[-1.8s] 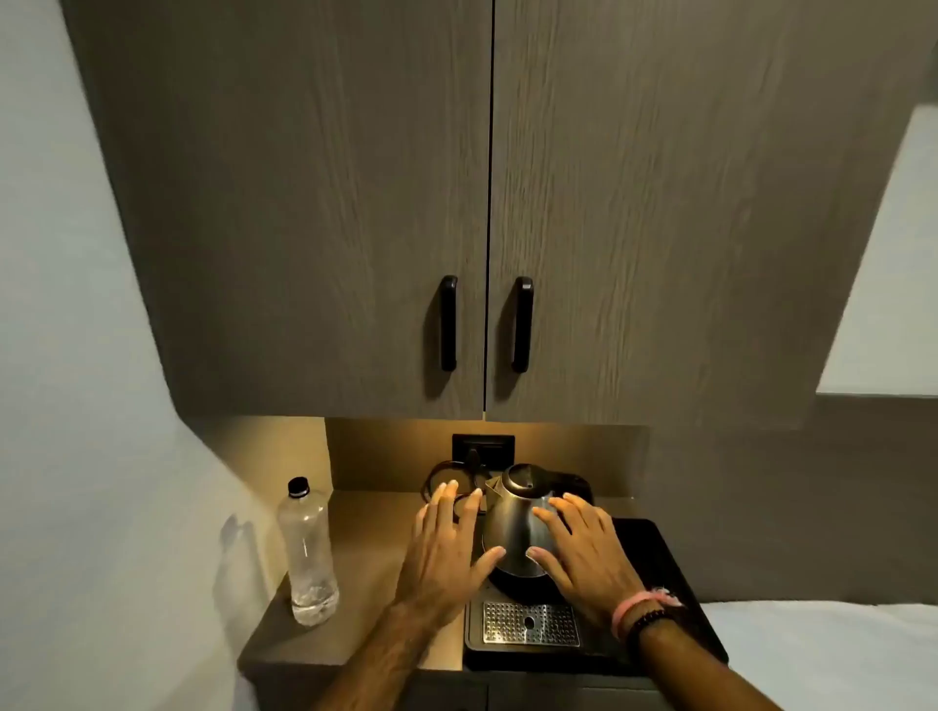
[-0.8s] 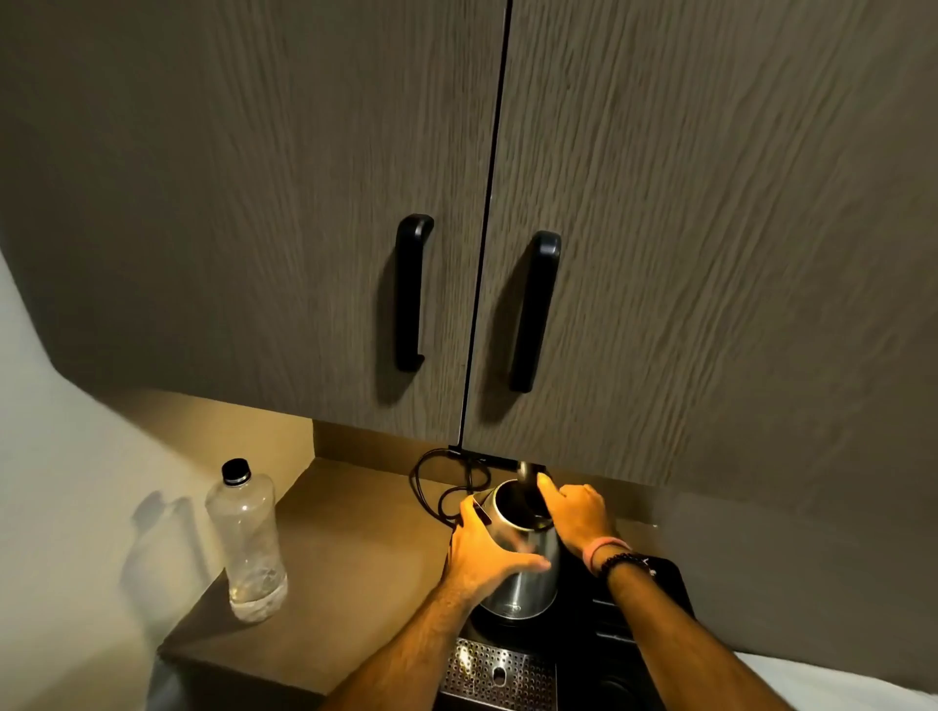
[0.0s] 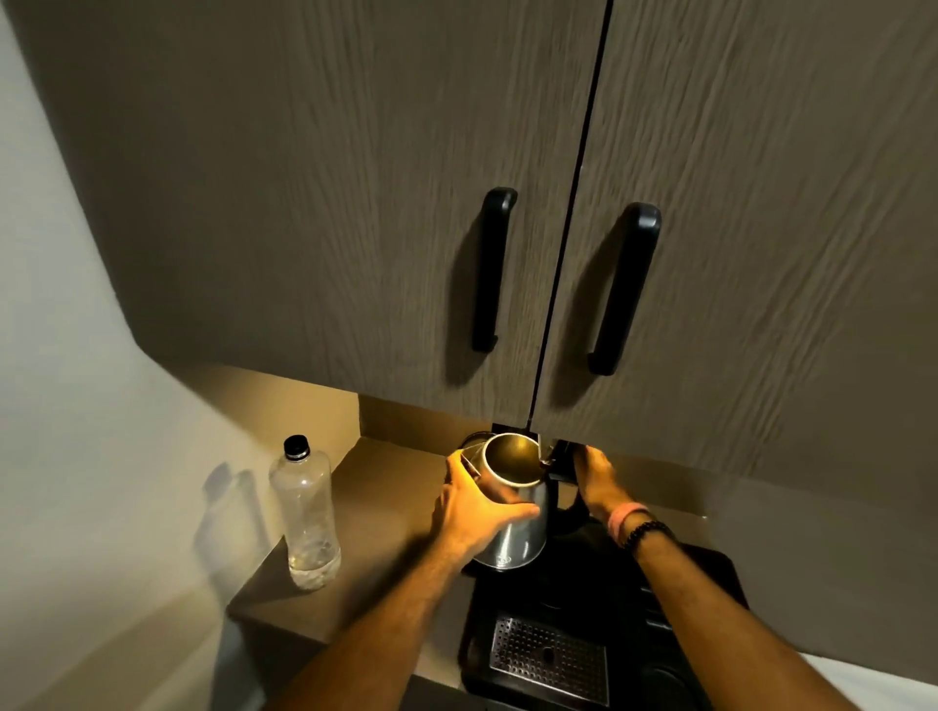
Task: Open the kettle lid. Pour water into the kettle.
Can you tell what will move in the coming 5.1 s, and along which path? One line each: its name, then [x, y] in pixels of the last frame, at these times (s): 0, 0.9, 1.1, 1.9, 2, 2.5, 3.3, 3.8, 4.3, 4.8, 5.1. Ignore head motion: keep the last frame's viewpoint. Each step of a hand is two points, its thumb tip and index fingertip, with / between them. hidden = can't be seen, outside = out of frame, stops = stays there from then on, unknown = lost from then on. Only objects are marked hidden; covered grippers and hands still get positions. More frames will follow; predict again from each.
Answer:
stainless steel electric kettle: [511, 506] [417, 534] stops
clear plastic water bottle: [306, 516] [306, 516] [306, 516] [306, 516] [306, 516] [306, 516] [330, 525] [298, 521] [294, 514] [292, 515] [314, 527]
small black bottle cap: [296, 447] [296, 447] [300, 450] [319, 465] [349, 528] [351, 606] stops
left hand: [540, 512]/[467, 451] [401, 503]/[372, 498] [311, 443]/[302, 440] [341, 471]/[319, 455] [364, 533]/[353, 512] [364, 605]/[342, 590] [364, 528]/[346, 455] [349, 542]/[350, 477] [349, 539]/[355, 469] [355, 539]/[353, 470] [362, 535]/[336, 469]
right hand: [571, 444]/[554, 456] [455, 477]/[450, 465] [463, 483]/[462, 444] [450, 479]/[474, 438] [451, 482]/[473, 439] [456, 484]/[472, 440] [456, 481]/[471, 441] [450, 484]/[470, 442] stops

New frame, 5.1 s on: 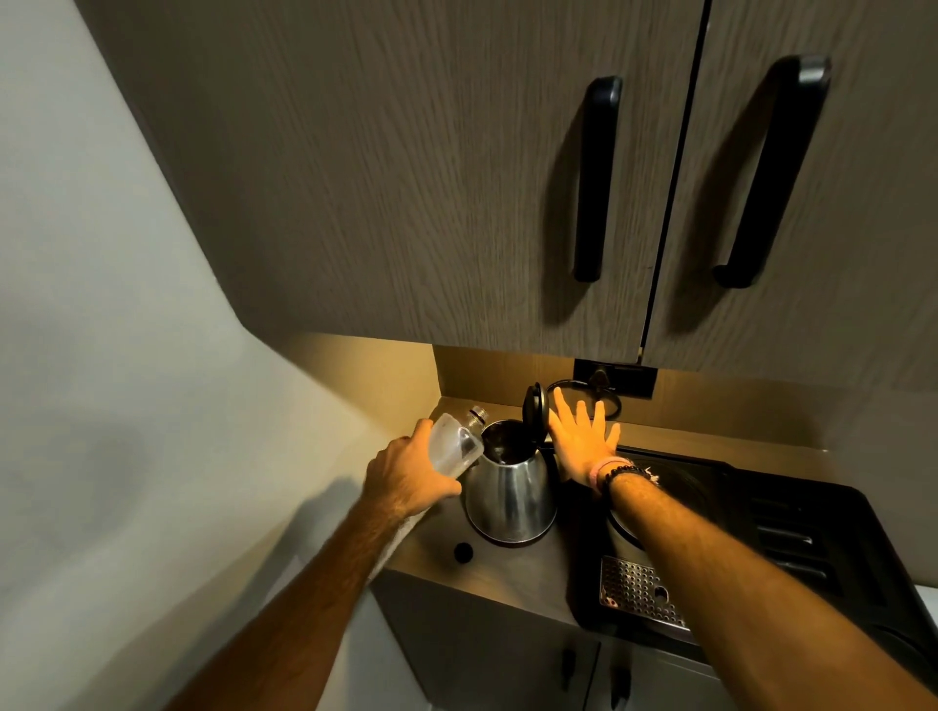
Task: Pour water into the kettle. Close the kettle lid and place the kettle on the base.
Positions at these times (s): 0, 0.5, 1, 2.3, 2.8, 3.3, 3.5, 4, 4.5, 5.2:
stainless steel electric kettle: [511, 485] [511, 485] [511, 485] [511, 485] [511, 485] [514, 484] [516, 483] [514, 484] [528, 464] [682, 474]
small black bottle cap: [463, 553] [463, 553] [463, 553] [393, 405] stops
left hand: [464, 487]/[430, 428] [443, 463]/[377, 434] [454, 537]/[426, 526] [408, 404]/[392, 402] [395, 414]/[388, 400] [499, 453]/[475, 409] [521, 474]/[484, 423] [533, 488]/[449, 431] [549, 479]/[470, 424] [716, 490]/[618, 413]
right hand: [538, 432]/[557, 392] [540, 431]/[556, 392] [543, 433]/[556, 392] [540, 434]/[555, 393] [534, 412]/[561, 398] [528, 422]/[559, 407] [541, 433]/[563, 410] [554, 460]/[551, 435] [566, 443]/[568, 422] [736, 455]/[735, 434]

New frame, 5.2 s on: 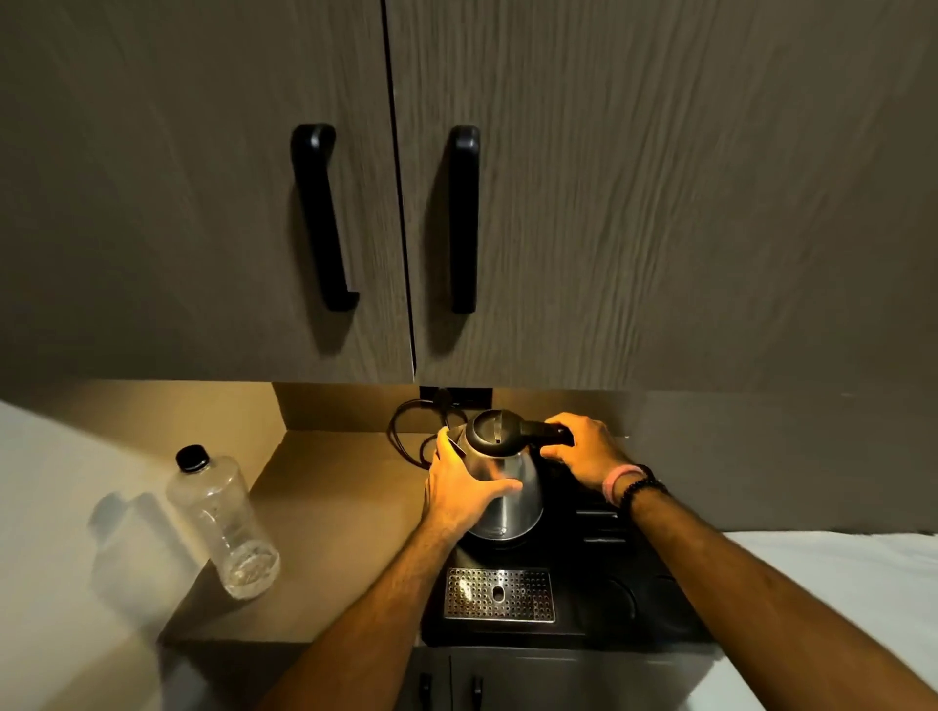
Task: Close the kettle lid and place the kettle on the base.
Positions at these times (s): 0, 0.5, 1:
left hand: [525, 487]/[447, 428] [526, 491]/[437, 426] [499, 482]/[440, 413]
right hand: [543, 454]/[542, 434] [559, 465]/[571, 432] [545, 463]/[571, 428]

